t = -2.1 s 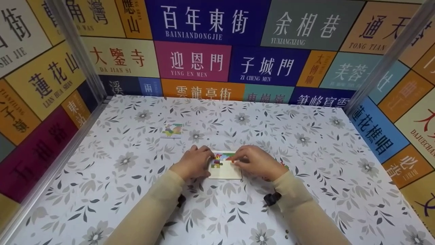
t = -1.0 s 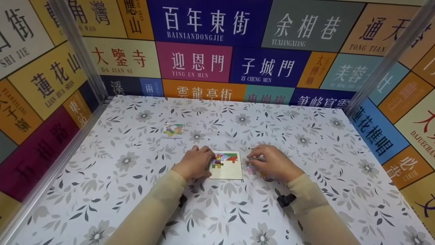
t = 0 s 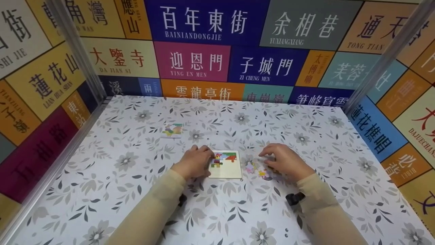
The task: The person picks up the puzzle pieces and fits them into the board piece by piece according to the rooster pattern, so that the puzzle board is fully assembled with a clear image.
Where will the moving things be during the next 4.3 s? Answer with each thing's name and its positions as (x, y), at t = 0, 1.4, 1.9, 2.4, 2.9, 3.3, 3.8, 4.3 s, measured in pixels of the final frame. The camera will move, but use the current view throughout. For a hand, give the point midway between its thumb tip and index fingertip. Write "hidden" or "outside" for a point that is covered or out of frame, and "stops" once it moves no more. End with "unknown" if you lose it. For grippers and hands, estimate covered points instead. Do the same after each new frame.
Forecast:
dark green puzzle piece: (269, 165) (268, 163) (263, 161) (254, 162) (250, 162) (246, 162) (242, 163) (236, 163)
right hand: (266, 156) (274, 159) (269, 159) (260, 159) (256, 160) (252, 160) (247, 160) (242, 160)

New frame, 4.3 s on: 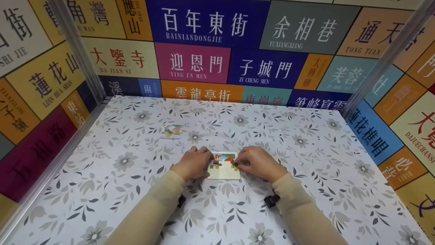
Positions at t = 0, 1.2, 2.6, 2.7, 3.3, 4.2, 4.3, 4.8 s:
dark green puzzle piece: (235, 164) (224, 165) stops
right hand: (240, 161) (230, 162) (237, 161) (241, 161) (254, 162) (272, 162) (273, 162) (280, 160)

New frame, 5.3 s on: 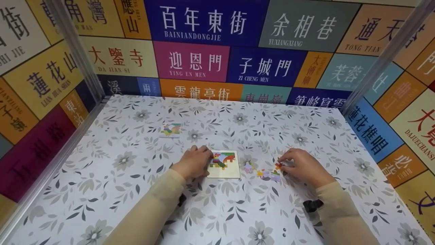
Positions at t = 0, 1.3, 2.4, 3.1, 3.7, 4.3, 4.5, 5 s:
orange-red puzzle piece: (279, 166) (278, 165) (272, 162) (264, 161) (254, 160) (245, 160) (243, 160) (239, 160)
right hand: (283, 162) (286, 164) (278, 161) (271, 161) (261, 160) (253, 160) (251, 160) (247, 160)

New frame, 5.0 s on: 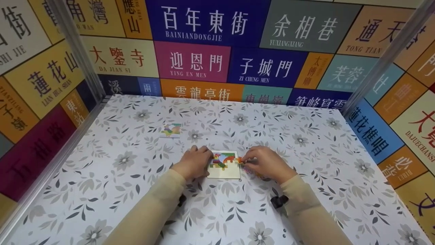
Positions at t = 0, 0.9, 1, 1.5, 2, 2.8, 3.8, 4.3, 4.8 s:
orange-red puzzle piece: (239, 161) (233, 162) stops
right hand: (247, 160) (241, 162) (241, 163) (237, 164) (236, 163) (243, 164) (254, 167) stops

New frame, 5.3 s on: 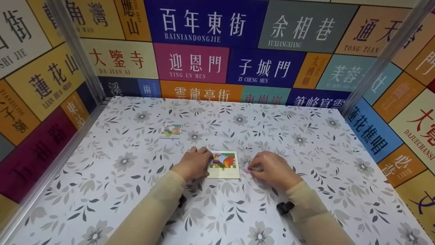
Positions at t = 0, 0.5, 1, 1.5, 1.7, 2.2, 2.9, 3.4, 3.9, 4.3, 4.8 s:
pink-lilac puzzle piece: (247, 169) (245, 169) (242, 167) (239, 167) (237, 167) (230, 167) (220, 169) (214, 171) stops
right hand: (253, 168) (251, 167) (247, 166) (244, 165) (243, 165) (235, 166) (226, 169) (221, 170) (220, 171) (220, 171) (223, 169)

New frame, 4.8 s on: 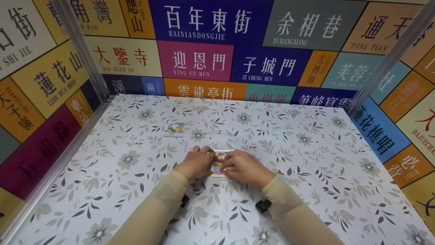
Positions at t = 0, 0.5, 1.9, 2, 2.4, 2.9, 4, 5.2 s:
yellow and purple puzzle piece: hidden hidden (264, 173) (264, 173) (266, 173) (265, 171) (261, 169) (253, 169)
right hand: (227, 168) (240, 165) (265, 167) (267, 168) (270, 170) (269, 170) (267, 170) (259, 169)

